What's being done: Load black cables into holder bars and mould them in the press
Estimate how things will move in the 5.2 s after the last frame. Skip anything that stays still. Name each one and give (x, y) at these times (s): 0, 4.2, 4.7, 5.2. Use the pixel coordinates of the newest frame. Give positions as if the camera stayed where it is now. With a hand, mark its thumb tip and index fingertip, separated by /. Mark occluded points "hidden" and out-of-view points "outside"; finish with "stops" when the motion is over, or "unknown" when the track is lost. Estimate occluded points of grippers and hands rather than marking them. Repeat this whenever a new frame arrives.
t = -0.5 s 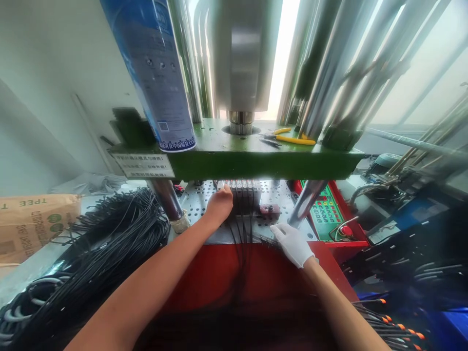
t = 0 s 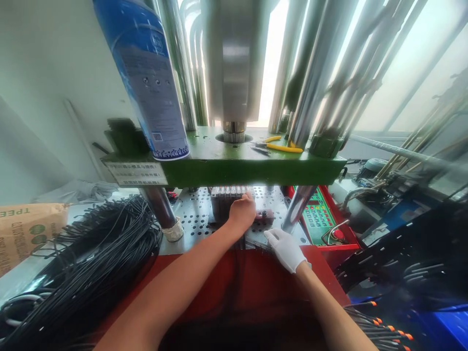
bunch of black cables: (240, 237) (235, 255) (235, 255) (233, 246)
right hand: (267, 233)/(266, 240) (276, 292)/(273, 316) (235, 218)/(230, 230) (241, 267)/(238, 276)

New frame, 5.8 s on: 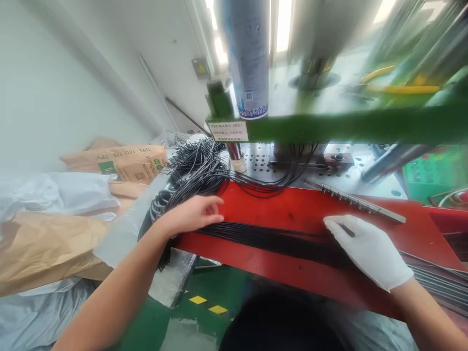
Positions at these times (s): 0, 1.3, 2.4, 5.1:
bunch of orange-tipped black cables: hidden outside outside (390, 261)
left hand: (223, 215)/(224, 205) (291, 222)/(279, 224) (249, 226)/(249, 224) unknown
right hand: (331, 226)/(327, 225) (306, 250)/(289, 242) (388, 206)/(355, 208) (394, 241)/(381, 209)

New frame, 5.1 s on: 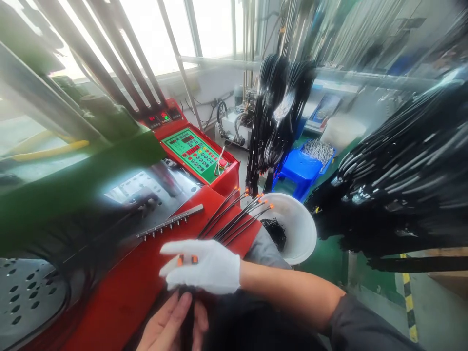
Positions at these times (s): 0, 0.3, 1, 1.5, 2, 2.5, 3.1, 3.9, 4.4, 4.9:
metal holder bar with pins: (170, 221) (170, 221) (169, 230) (176, 231) (186, 238) (178, 241) (175, 244) (165, 253) (163, 261) (159, 269)
bunch of orange-tipped black cables: (187, 288) (168, 289) (144, 327) (142, 328) (174, 307) (182, 311) (179, 310) (175, 319) (180, 323) (169, 332)
right hand: (167, 282)/(164, 248) (153, 297)/(161, 241) (170, 239)/(179, 218) (187, 247)/(196, 237) (194, 248)/(186, 245) (188, 253)/(178, 241) (187, 260)/(179, 244) (181, 269)/(169, 255) (184, 278)/(171, 262) (180, 283)/(165, 267)

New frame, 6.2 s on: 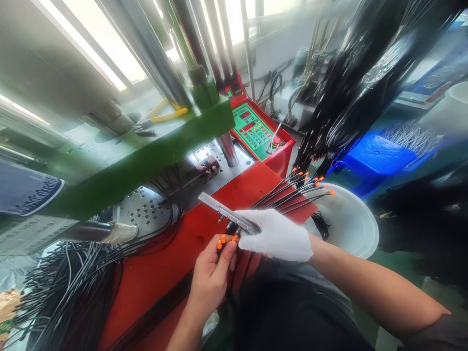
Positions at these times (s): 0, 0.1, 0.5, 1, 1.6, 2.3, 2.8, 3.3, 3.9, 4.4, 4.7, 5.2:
metal holder bar with pins: (230, 214) (230, 214) (230, 217) (231, 216) (230, 222) (235, 216) (231, 222) (229, 229) (229, 226) (229, 224) (225, 207) (203, 221)
metal holder bar with pins: hidden hidden hidden hidden hidden hidden hidden hidden hidden (150, 156) (150, 156) (134, 159)
bunch of black cables: (174, 205) (174, 205) (174, 205) (174, 205) (174, 205) (174, 205) (174, 205) (174, 205) (174, 205) (174, 205) (174, 205) (152, 191)
bunch of orange-tipped black cables: (230, 252) (230, 252) (233, 253) (229, 254) (229, 259) (227, 254) (227, 255) (227, 260) (225, 259) (226, 256) (216, 237) (190, 250)
left hand: (234, 243)/(235, 253) (234, 243)/(236, 252) (238, 243)/(239, 249) (227, 244)/(233, 248) (232, 249)/(238, 256) (216, 241)/(226, 246) (222, 248)/(230, 252) (222, 251)/(220, 282) (220, 248)/(227, 258) (227, 240)/(227, 257) (142, 203)/(144, 201) (144, 156)/(149, 155)
right hand: (244, 242)/(238, 237) (244, 242)/(241, 240) (245, 240)/(228, 219) (240, 247)/(226, 220) (237, 252)/(225, 225) (243, 244)/(231, 220) (243, 253)/(228, 226) (246, 263)/(228, 241) (243, 258)/(224, 234) (240, 248)/(225, 226) (241, 218)/(238, 221) (216, 217)/(214, 211)

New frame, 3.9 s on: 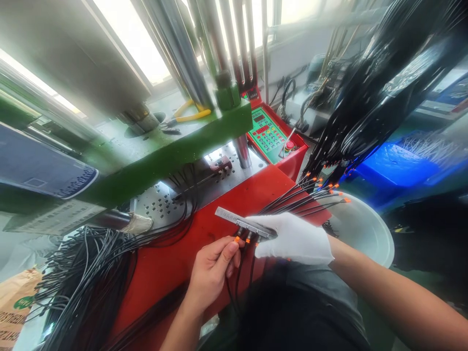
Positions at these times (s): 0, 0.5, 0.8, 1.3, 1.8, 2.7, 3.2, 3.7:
metal holder bar with pins: (246, 223) (245, 222) (240, 205) (219, 217) (225, 217) (235, 216) stops
metal holder bar with pins: hidden (171, 152) (171, 152) (157, 154) (226, 207) (237, 218) (229, 214) (236, 216)
bunch of black cables: (189, 199) (189, 199) (189, 199) (170, 185) (198, 245) (249, 253) (246, 247) (250, 247)
bunch of orange-tipped black cables: (244, 253) (246, 251) (241, 231) (225, 237) (240, 241) stops
black plastic moulding runner: hidden hidden hidden hidden (235, 201) (251, 216) hidden hidden
left hand: (234, 245)/(240, 255) (241, 238)/(240, 254) (163, 196)/(164, 194) (167, 152)/(172, 151) (202, 233)/(219, 251) (208, 218)/(234, 212) (206, 216)/(226, 208) (204, 217)/(228, 208)
right hand: (259, 255)/(240, 231) (255, 246)/(240, 224) (254, 217)/(250, 221) (229, 215)/(227, 209) (244, 179)/(235, 202) (279, 198)/(271, 214) unknown

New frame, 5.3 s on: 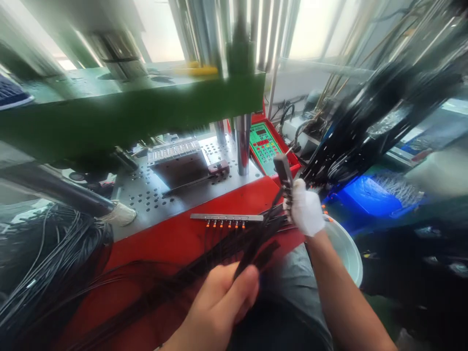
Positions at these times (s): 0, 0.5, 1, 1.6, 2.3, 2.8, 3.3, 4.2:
metal holder bar with pins: (227, 217) (227, 217) (227, 217) (226, 219) (168, 154) (169, 156) (169, 158) (166, 154)
metal holder bar with pins: (287, 185) (279, 178) (228, 197) (224, 193) stops
bunch of orange-tipped black cables: (225, 244) (225, 244) (225, 244) (225, 247) (182, 186) (184, 186) (186, 186) hidden
right hand: (301, 181)/(291, 206) (283, 186)/(286, 204) (234, 204)/(242, 200) (256, 225)/(257, 220) (194, 144)/(196, 151) unknown

